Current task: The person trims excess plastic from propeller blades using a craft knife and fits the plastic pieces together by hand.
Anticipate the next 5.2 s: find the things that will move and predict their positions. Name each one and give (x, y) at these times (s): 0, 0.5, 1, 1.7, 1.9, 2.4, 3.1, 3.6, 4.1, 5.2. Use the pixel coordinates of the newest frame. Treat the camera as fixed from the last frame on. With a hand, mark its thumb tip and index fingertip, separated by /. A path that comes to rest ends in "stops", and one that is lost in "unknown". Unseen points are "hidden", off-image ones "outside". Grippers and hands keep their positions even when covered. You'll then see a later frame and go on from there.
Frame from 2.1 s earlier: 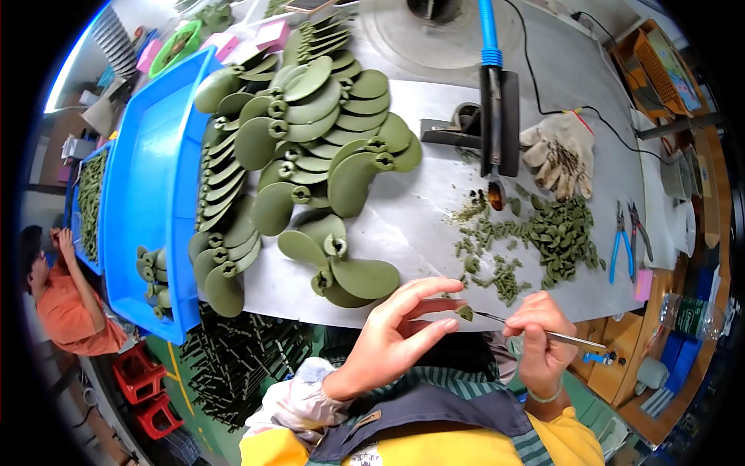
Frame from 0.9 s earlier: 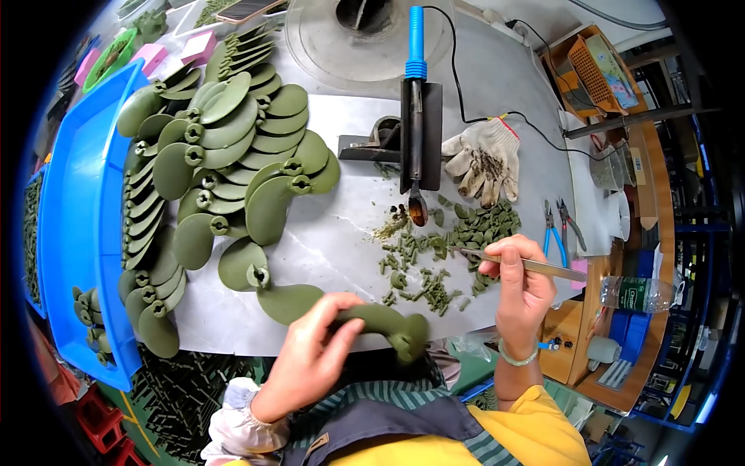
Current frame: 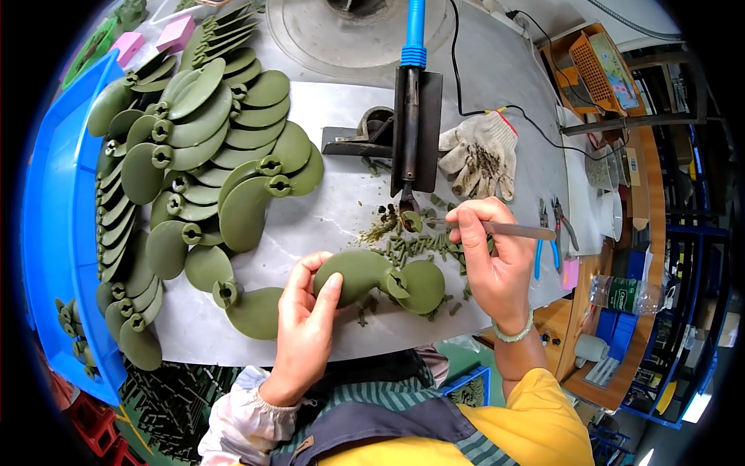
metal craft knife: (494, 228) (493, 228) (493, 227) (489, 273) (489, 274) (483, 293) (498, 324) (445, 368) (447, 376) (445, 374)
green two-blade propeller: (387, 280) (386, 275) (386, 275) (386, 273) (386, 273) (385, 275) (378, 308) (349, 327) (348, 329) (40, 291)
small green plastic piece: (411, 220) (411, 221) (410, 221) (403, 266) (403, 266) (401, 269) hidden hidden hidden hidden
left hand: (338, 280)/(337, 259) (337, 275)/(336, 255) (337, 273)/(338, 256) (337, 273)/(336, 256) (337, 274)/(336, 255) (335, 277)/(334, 255) (320, 317)/(311, 291) (284, 337)/(265, 306) (280, 345)/(258, 318) unknown

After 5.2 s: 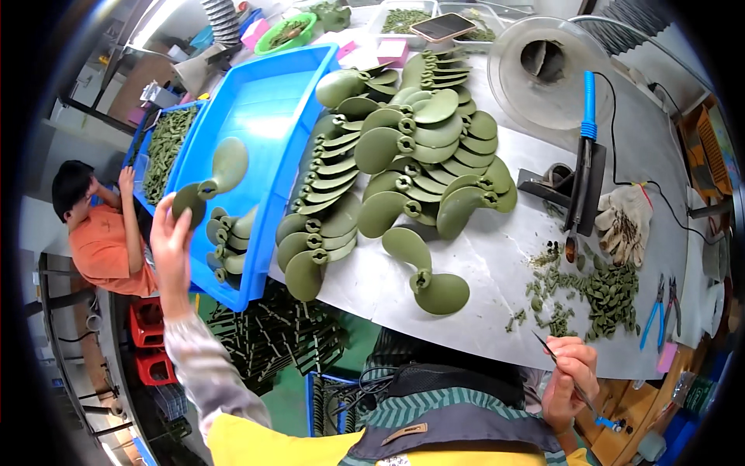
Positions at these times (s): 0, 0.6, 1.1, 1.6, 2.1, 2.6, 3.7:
metal craft knife: (563, 370) (534, 385) (546, 321) (537, 319) (516, 328) (582, 344) (581, 348)
green two-blade propeller: (207, 189) (223, 208) (236, 205) stops
small green plastic piece: hidden hidden hidden hidden (500, 292) (512, 323) (520, 329)
left hand: (189, 212)/(185, 194) (207, 204)/(222, 189) (423, 337)/(441, 327) (514, 310)/(524, 295) (492, 297)/(498, 282) (501, 322)/(511, 309) (383, 258)/(386, 223)
right hand: (562, 375)/(555, 365) (520, 374)/(515, 363) (533, 318)/(541, 312) (527, 330)/(526, 317) (504, 336)/(505, 327) (573, 341)/(569, 326) (586, 341)/(565, 342)

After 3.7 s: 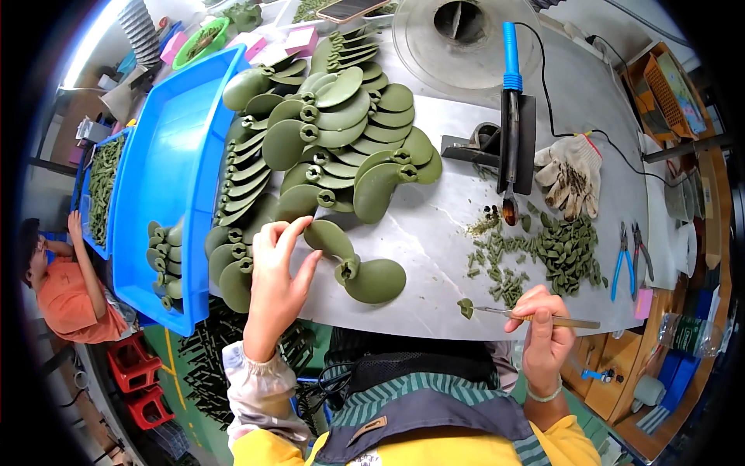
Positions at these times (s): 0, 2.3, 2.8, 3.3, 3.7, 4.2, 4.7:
metal craft knife: (539, 318) (573, 226) (561, 262) (555, 266) (550, 281) (554, 304) (541, 293)
green two-blade propeller: (349, 267) hidden (471, 253) (472, 253) (472, 253) (471, 277) (456, 296)
small green plastic piece: (466, 308) (510, 215) (490, 242) (488, 244) (485, 257) hidden hidden
right hand: (543, 310)/(519, 314) (557, 210)/(547, 223) (536, 250)/(534, 253) (527, 257)/(528, 258) (518, 275)/(523, 263) (517, 294)/(527, 285) (539, 310)/(530, 286)

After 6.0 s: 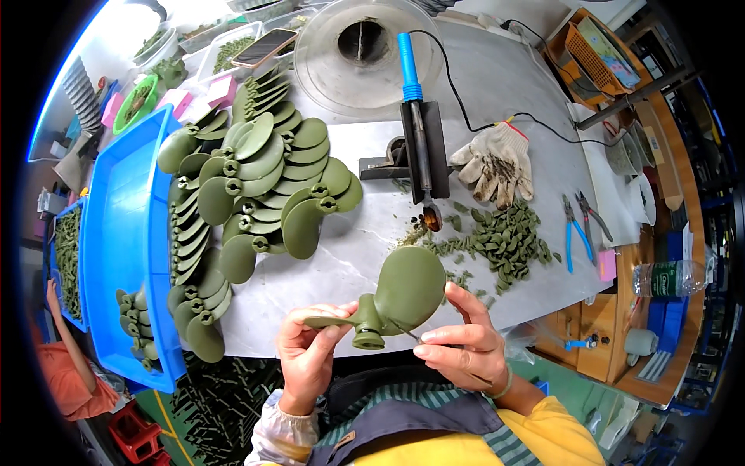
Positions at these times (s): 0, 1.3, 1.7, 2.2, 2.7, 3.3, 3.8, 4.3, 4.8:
metal craft knife: (442, 356) (449, 341) (468, 346) (450, 356) (445, 354) (560, 273) (564, 260) (554, 223) (554, 223)
green two-blade propeller: (371, 318) (333, 312) (112, 283) (135, 258) hidden hidden hidden hidden hidden
pair of green propellers: (321, 202) (321, 202) (321, 202) (321, 202) (321, 202) (313, 209) (322, 234) (342, 288) (329, 289)
left hand: (338, 331)/(329, 320) (296, 338)/(284, 310) (110, 308)/(104, 296) (120, 278)/(123, 260) (152, 252)/(152, 226) (285, 238)/(273, 212) (288, 268)/(287, 233) (304, 306)/(303, 263) (291, 309)/(281, 292)
right hand: (431, 350)/(420, 349) (445, 351)/(434, 339) (452, 341)/(441, 336) (437, 355)/(428, 344) (425, 357)/(413, 341) (562, 267)/(561, 262) (560, 258)/(558, 251) (544, 254)/(547, 245) (555, 250)/(556, 242)

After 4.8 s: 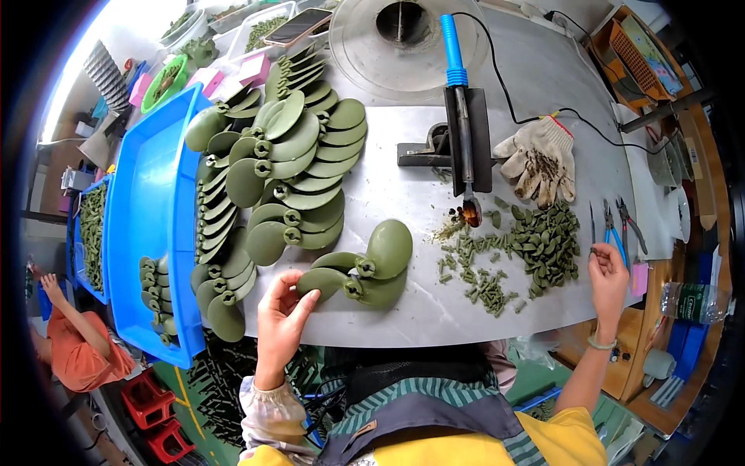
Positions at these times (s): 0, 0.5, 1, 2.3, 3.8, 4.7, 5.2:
pair of green propellers: (359, 277) (387, 286) (402, 290) (414, 284) stops
small green plastic piece: hidden (525, 270) (497, 243) (486, 217) (476, 214) (476, 215) (440, 248)
left hand: (318, 295)/(308, 276) (338, 308)/(330, 280) (352, 315)/(343, 286) (365, 311)/(357, 278) (369, 308)/(361, 276) stops
right hand: (591, 257)/(593, 249) (529, 279)/(530, 263) (502, 255)/(505, 240) (492, 230)/(495, 213) (484, 224)/(488, 213) (483, 223)/(489, 213) (455, 260)/(449, 241)

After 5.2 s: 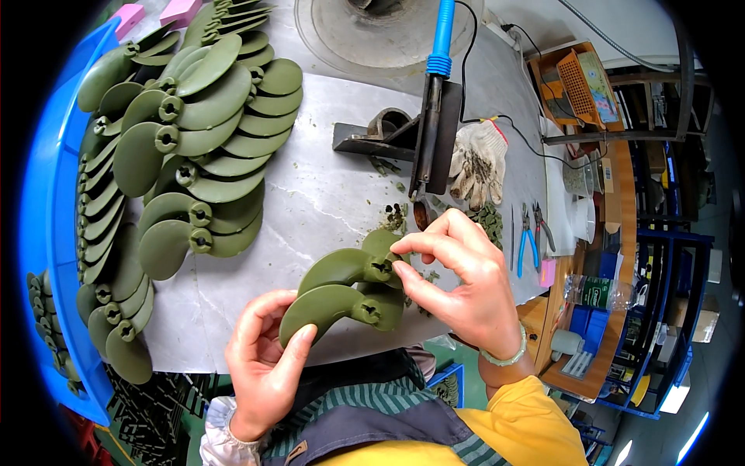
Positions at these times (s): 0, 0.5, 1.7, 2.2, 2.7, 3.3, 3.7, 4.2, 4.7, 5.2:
pair of green propellers: (361, 290) (356, 296) (330, 376) (231, 301) (222, 293) (285, 269) (312, 255) (330, 246) stops
small green plastic piece: hidden hidden hidden hidden hidden (447, 240) (430, 220) (422, 214) (422, 214) (402, 234)
left hand: (313, 334)/(293, 292) (304, 339)/(286, 299) (254, 394)/(242, 375) (195, 344)/(173, 311) (194, 343)/(172, 321) (247, 333)/(218, 316) (274, 322)/(245, 309) (296, 317)/(264, 300) (296, 319)/(266, 298) (299, 317)/(270, 297)
right hand: (408, 269)/(405, 249) (406, 273)/(404, 252) (380, 349)/(362, 338) (447, 261)/(452, 253) (452, 258)/(455, 248) (454, 251)/(458, 237) (439, 233)/(445, 218) (431, 227)/(437, 215) (432, 227)/(437, 213) (418, 246)/(419, 229)

